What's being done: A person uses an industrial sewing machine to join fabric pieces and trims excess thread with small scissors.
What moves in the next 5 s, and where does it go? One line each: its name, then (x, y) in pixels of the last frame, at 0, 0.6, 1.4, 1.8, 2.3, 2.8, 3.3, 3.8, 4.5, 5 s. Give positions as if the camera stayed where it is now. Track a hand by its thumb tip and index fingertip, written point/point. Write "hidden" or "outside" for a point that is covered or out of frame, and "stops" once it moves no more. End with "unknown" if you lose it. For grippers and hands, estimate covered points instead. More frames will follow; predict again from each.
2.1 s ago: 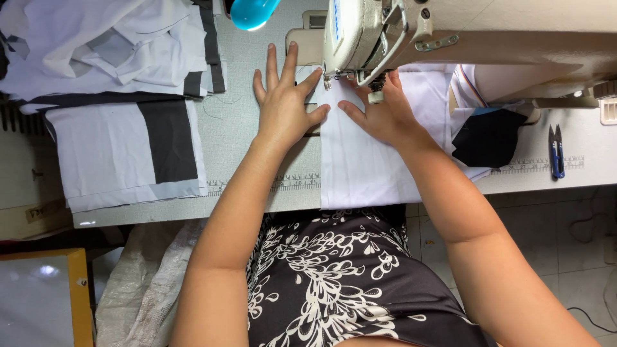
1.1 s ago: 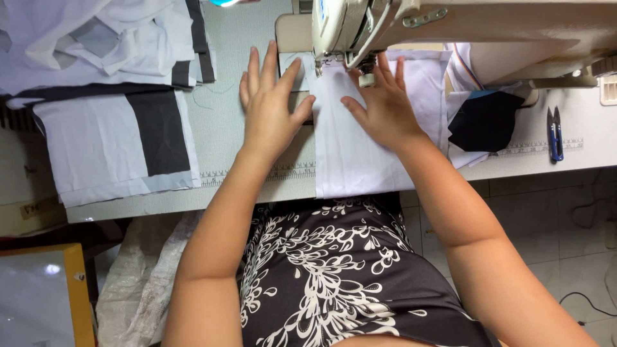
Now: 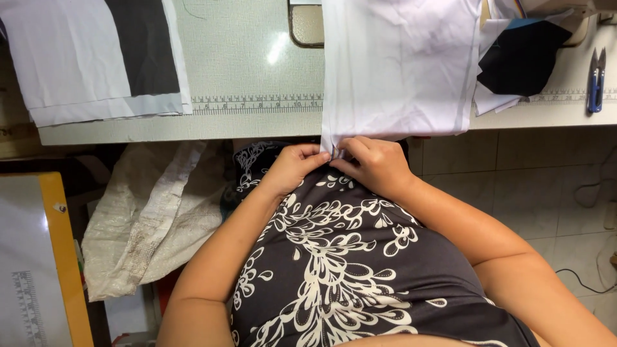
left hand: (328, 155)/(331, 151) (333, 159)/(336, 154) (355, 155)/(357, 161) (352, 162)/(353, 165) (336, 145)/(335, 141) (336, 136)/(328, 131) (332, 147)/(328, 140) (330, 140)/(326, 137) (335, 149)/(329, 149) (337, 161)/(332, 158)
right hand: (334, 156)/(343, 147) (357, 155)/(360, 152) (379, 146)/(378, 141) (357, 158)/(356, 155) (342, 155)/(341, 151) (353, 150)/(353, 145) (351, 155)/(351, 149) (350, 154)/(350, 150) (352, 153)/(353, 149) (340, 158)/(337, 156)

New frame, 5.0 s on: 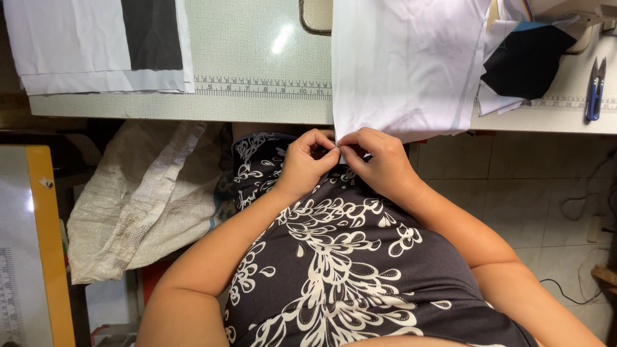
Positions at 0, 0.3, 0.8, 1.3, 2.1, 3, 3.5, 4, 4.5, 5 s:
white layered fabric piece: (407, 52) (407, 51) (407, 47) (410, 43) (411, 42) (410, 29) (408, 18) (402, 14) outside outside
left hand: (340, 151)/(335, 148) (335, 143)/(331, 143) (340, 137)/(337, 132) (335, 139)/(336, 143) (333, 140)/(330, 140) (335, 140)/(332, 140) (336, 114)/(336, 127) (336, 97)/(334, 111) (349, 89)/(343, 63) (328, 46)/(322, 47)
right hand: (344, 146)/(342, 145) (347, 143)/(342, 144) (369, 95)/(363, 98) outside (372, 2)/outside (382, 3)/outside outside outside outside outside

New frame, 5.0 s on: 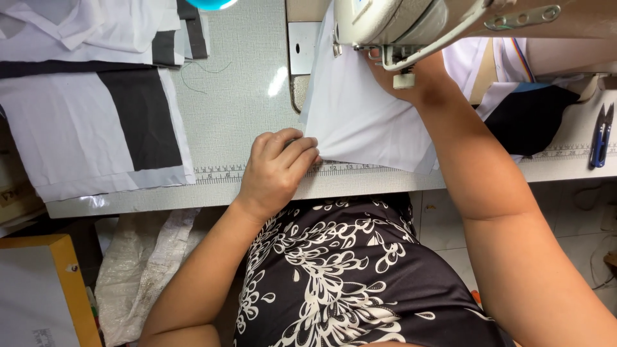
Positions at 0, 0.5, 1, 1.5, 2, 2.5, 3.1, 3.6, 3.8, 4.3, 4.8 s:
white layered fabric piece: (382, 82) (379, 68) (383, 70) (395, 69) (379, 75) (383, 77) (382, 77) (377, 69) (376, 64) (375, 56) (375, 57)
left hand: (321, 152)/(315, 151) (312, 131)/(306, 123) (320, 129)/(310, 117) (353, 116)/(334, 72) (365, 112)/(326, 64) (367, 111)/(328, 63) (366, 111)/(328, 64) (349, 101)/(315, 38) (337, 94)/(315, 22) (349, 84)/(308, 2) (318, 76)/(306, 0)
right hand: (369, 49)/(376, 41) (373, 75)/(386, 55) (373, 68)/(390, 43) (408, 47)/(408, 39) (404, 47)/(406, 41) (408, 48)/(406, 35) (410, 47)/(408, 37) (411, 49)/(406, 41) (419, 51)/(411, 42) (380, 71)/(389, 58) (364, 94)/(396, 58)

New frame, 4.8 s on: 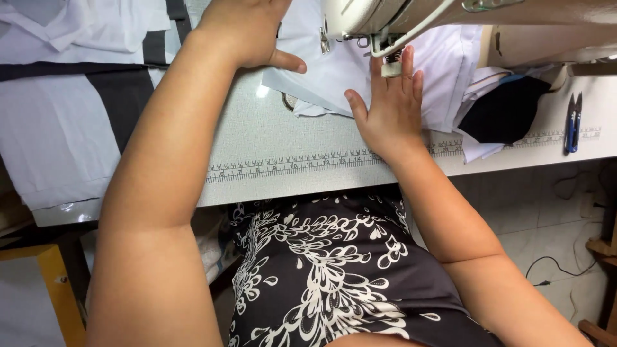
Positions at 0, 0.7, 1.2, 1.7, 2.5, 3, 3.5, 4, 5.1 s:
white layered fabric piece: (359, 54) (375, 48) (378, 48) (385, 51) (387, 54) (387, 53) (389, 53) (390, 55) (383, 55)
left hand: (305, 74)/(290, 2) (340, 89)/(299, 23) (343, 79)/(308, 29) (332, 77)/(298, 28) (293, 102)/(292, 97) (274, 88)/(274, 92) (294, 88)/(294, 84) (307, 69)/(301, 43) (312, 74)/(304, 23)
right hand: (350, 89)/(378, 54) (383, 79)/(398, 38) (353, 69)/(373, 72) (361, 67)/(371, 59) (352, 106)/(357, 86) (332, 104)/(335, 103) (333, 101)/(335, 100) (421, 85)/(422, 74) (401, 81)/(406, 42)

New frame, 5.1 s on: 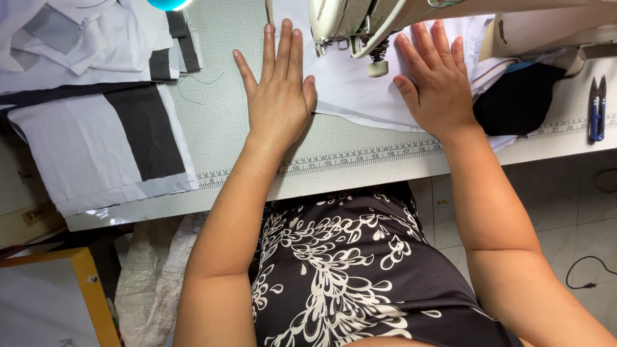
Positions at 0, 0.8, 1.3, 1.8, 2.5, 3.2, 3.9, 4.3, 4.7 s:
white layered fabric piece: (376, 53) (374, 46) (379, 59) (372, 56) (357, 53) (359, 52) (375, 51) (369, 50) (364, 45)
left hand: (307, 77)/(296, 29) (302, 63)/(290, 13) (293, 14)/outside unknown
right hand: (396, 77)/(399, 38) (395, 75)/(400, 39) (372, 120)/(388, 75) (307, 159)/(312, 117) (354, 107)/(364, 68) (341, 111)/(363, 62) (303, 148)/(320, 98) (304, 158)/(308, 118) (361, 132)/(363, 95)

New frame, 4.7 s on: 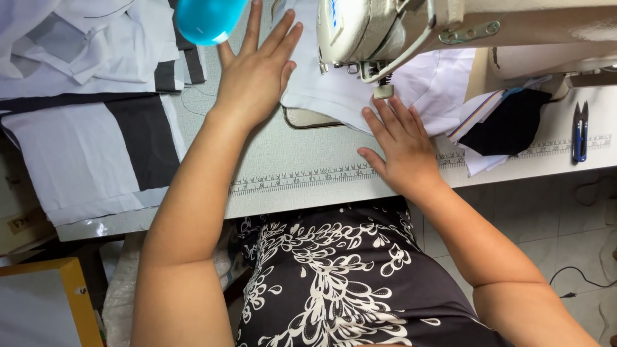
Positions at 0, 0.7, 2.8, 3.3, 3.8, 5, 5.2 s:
white layered fabric piece: (366, 64) (364, 72) (370, 62) (368, 64) (364, 65) (267, 44) (264, 47)
left hand: (293, 62)/(299, 24) (310, 61)/(296, 13) (323, 89)/(309, 42) (325, 91)/(308, 42) (297, 56)/(302, 5) (301, 96)/(290, 59) (295, 81)/(282, 36)
right hand: (361, 147)/(364, 111) (323, 157)/(334, 115) unknown

